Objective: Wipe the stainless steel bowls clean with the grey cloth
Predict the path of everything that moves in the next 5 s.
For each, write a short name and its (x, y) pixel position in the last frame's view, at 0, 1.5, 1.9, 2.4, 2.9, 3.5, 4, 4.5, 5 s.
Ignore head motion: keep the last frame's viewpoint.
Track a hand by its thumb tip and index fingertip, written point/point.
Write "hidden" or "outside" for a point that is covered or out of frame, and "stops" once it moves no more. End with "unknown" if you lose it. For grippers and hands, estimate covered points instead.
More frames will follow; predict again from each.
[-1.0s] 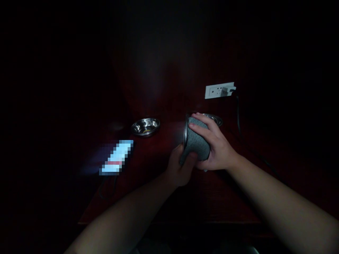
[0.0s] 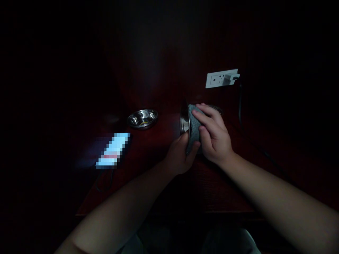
grey cloth: (194, 128) (207, 131) (208, 133) (202, 133) (197, 131) (198, 132) (200, 134) (202, 132) (199, 135)
left hand: (200, 145)/(202, 137) (209, 159)/(209, 149) (199, 155)/(209, 149) (200, 158)/(205, 133) (197, 145)/(207, 135) (200, 152)/(203, 147) (195, 158)/(200, 153) (207, 156)/(199, 150) (204, 148)/(205, 144)
right hand: (201, 131)/(195, 112) (211, 132)/(199, 109) (213, 123)/(201, 107) (206, 133)/(196, 111) (195, 140)/(192, 112) (198, 135)/(195, 109) (200, 133)/(196, 109) (203, 136)/(196, 110) (198, 139)/(192, 112)

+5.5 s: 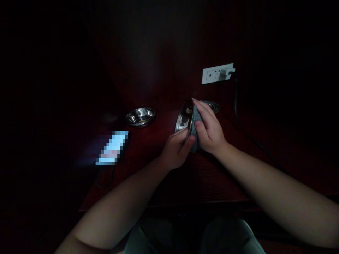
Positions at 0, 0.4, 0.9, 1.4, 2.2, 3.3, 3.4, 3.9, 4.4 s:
stainless steel bowl: (186, 123) (187, 123) (187, 123) (189, 124) (190, 127) (187, 121) (189, 122) (180, 124) (180, 127)
grey cloth: (195, 126) (198, 126) (201, 128) (202, 129) hidden (197, 114) stops
left hand: (195, 139)/(198, 143) (195, 139)/(190, 147) (195, 140)/(188, 149) (194, 141)/(191, 149) (196, 143)/(203, 143) (187, 133)/(190, 141) (182, 129)/(188, 137) (162, 117)/(171, 118) (161, 117)/(172, 116)
right hand: (196, 125)/(192, 101) (200, 119)/(194, 100) (203, 114)/(194, 102) (203, 111)/(194, 104) unknown

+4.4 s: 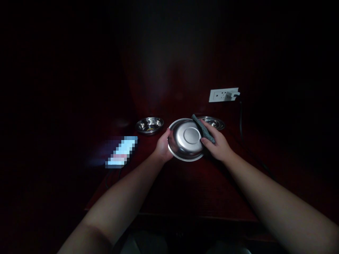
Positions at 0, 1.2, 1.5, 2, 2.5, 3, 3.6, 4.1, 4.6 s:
stainless steel bowl: (187, 140) (192, 142) (192, 145) (192, 148) (194, 142) (193, 147) (194, 143) (193, 145) (192, 147)
grey cloth: (204, 129) (208, 127) (207, 128) (205, 129) (211, 125) (206, 129) (211, 126) (209, 128) (207, 128)
left hand: (170, 128)/(180, 129) (173, 132)/(182, 133) (174, 132)/(179, 136) (175, 132)/(184, 134) (177, 134)/(182, 132) (178, 134)/(180, 137) (181, 135)/(184, 131) (181, 133)/(184, 132) (178, 131)/(185, 131)
right hand: (200, 140)/(201, 120) (202, 130)/(202, 126) (203, 131)/(199, 129) (201, 133)/(198, 133) (207, 127)/(205, 127) (202, 132)/(199, 132) (205, 128)/(203, 129) (203, 131)/(201, 129) (202, 131)/(199, 130)

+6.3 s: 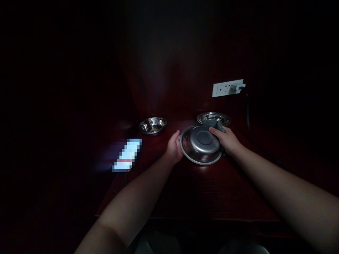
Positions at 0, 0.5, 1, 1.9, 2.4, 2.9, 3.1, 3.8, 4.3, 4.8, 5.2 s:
left hand: (180, 131)/(191, 131) (191, 135)/(191, 133) (186, 131)/(187, 132) (187, 131)/(189, 134) (188, 132)/(191, 135) (188, 132)/(191, 134) stops
right hand: (208, 128)/(208, 128) (209, 128)/(207, 129) (206, 131)/(204, 131) (205, 132)/(202, 131) (205, 134)/(201, 130) (204, 136)/(202, 132) (205, 136)/(203, 132) (205, 136)/(203, 132) (205, 136)/(203, 132) (210, 128)/(210, 126) (206, 134)/(205, 129)

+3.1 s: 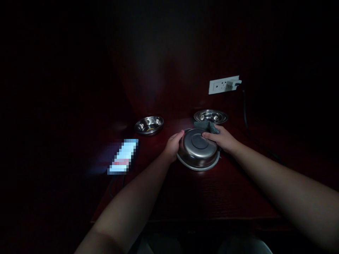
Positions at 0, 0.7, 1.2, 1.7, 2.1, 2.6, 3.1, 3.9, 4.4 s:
stainless steel bowl: (199, 149) (199, 149) (199, 149) (200, 141) (199, 146) (199, 141) (199, 143) (198, 148) (199, 143)
grey cloth: (208, 127) (207, 128) (207, 127) (214, 122) (210, 125) (212, 123) (210, 124) (206, 128) (211, 125)
right hand: (202, 135)/(200, 130) (202, 135)/(200, 131) (203, 134)/(200, 130) (207, 127)/(207, 124) (204, 133)/(202, 128) (205, 129)/(205, 127) (204, 130)/(203, 127) (202, 134)/(200, 130) (204, 130)/(204, 127)

